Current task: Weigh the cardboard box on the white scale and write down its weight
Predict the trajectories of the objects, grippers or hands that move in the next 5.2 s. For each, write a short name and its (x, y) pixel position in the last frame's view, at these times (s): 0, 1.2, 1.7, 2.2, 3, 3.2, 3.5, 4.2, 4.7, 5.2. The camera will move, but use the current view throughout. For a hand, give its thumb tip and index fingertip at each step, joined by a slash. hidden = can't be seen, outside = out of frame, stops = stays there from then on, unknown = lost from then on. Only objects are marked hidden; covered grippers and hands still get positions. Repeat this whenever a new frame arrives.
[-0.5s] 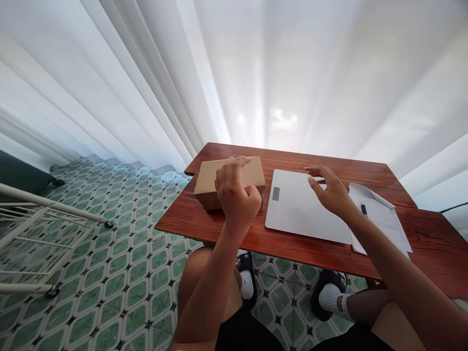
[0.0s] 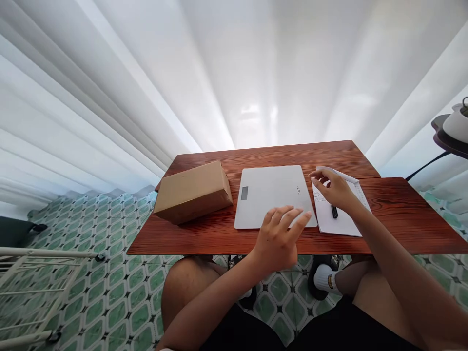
black and silver pen: (333, 205) (327, 193) (343, 192) (350, 195) (347, 197) (348, 197) (349, 197) (350, 196) (350, 196) (360, 200)
left hand: (292, 236)/(311, 214) (359, 263)/(371, 258) (360, 262)/(369, 257) (358, 259)/(367, 256) stops
right hand: (313, 178)/(309, 178) (335, 187)/(325, 186) (332, 181)/(337, 183) (322, 192)/(332, 199) (323, 192)/(332, 200) (323, 191)/(332, 199) (324, 191)/(332, 199) (325, 191)/(333, 199) (325, 191)/(333, 200) (333, 184)/(338, 190)

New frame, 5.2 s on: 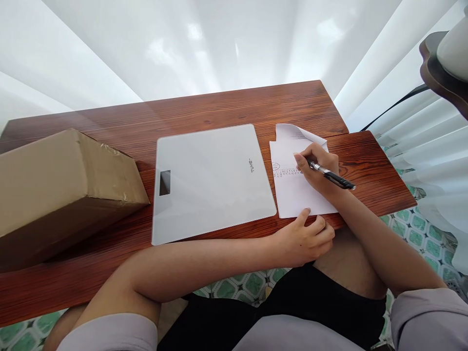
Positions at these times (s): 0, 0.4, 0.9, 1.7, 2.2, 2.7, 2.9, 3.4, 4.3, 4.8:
brown cardboard box: (61, 196) (61, 196) (61, 196) (61, 196) (61, 196) (61, 196) (61, 196) (69, 194) (56, 197) (18, 188)
black and silver pen: (328, 175) (308, 167) (303, 172) (298, 176) stops
left hand: (318, 244)/(326, 236) (317, 241)/(326, 236) (318, 242)/(325, 236) (316, 259)/(318, 254) (171, 245)/(187, 236) outside outside outside outside outside
right hand: (296, 155)/(303, 163) (309, 155)/(298, 151) (307, 158)/(293, 156) (299, 154)/(293, 162) (285, 169)/(284, 173) (234, 167)/(243, 182) (175, 164)/(184, 179) (70, 178)/(109, 155) (61, 196)/(74, 168) (24, 211)/(40, 154)

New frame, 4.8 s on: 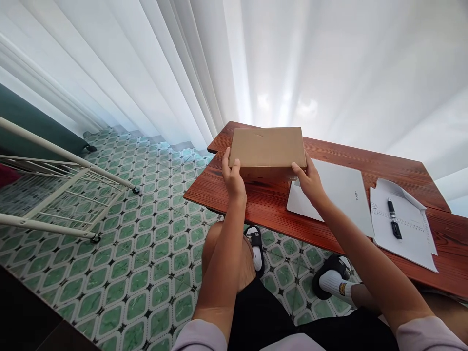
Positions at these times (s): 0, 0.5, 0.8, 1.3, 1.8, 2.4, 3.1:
brown cardboard box: (268, 152) (301, 150) (326, 155) (353, 168) (354, 176) (352, 180) (351, 180)
left hand: (236, 160)/(228, 147) (262, 159)/(261, 141) (284, 164)/(285, 147) (313, 178)/(317, 165) (312, 182)/(315, 163) (312, 185)/(314, 167) (290, 178)/(295, 171)
right hand: (292, 163)/(295, 145) (337, 169)/(337, 147) (373, 178)/(370, 157) (404, 194)/(394, 174) (407, 199)/(395, 181) (407, 201)/(393, 184) (438, 223)/(413, 221)

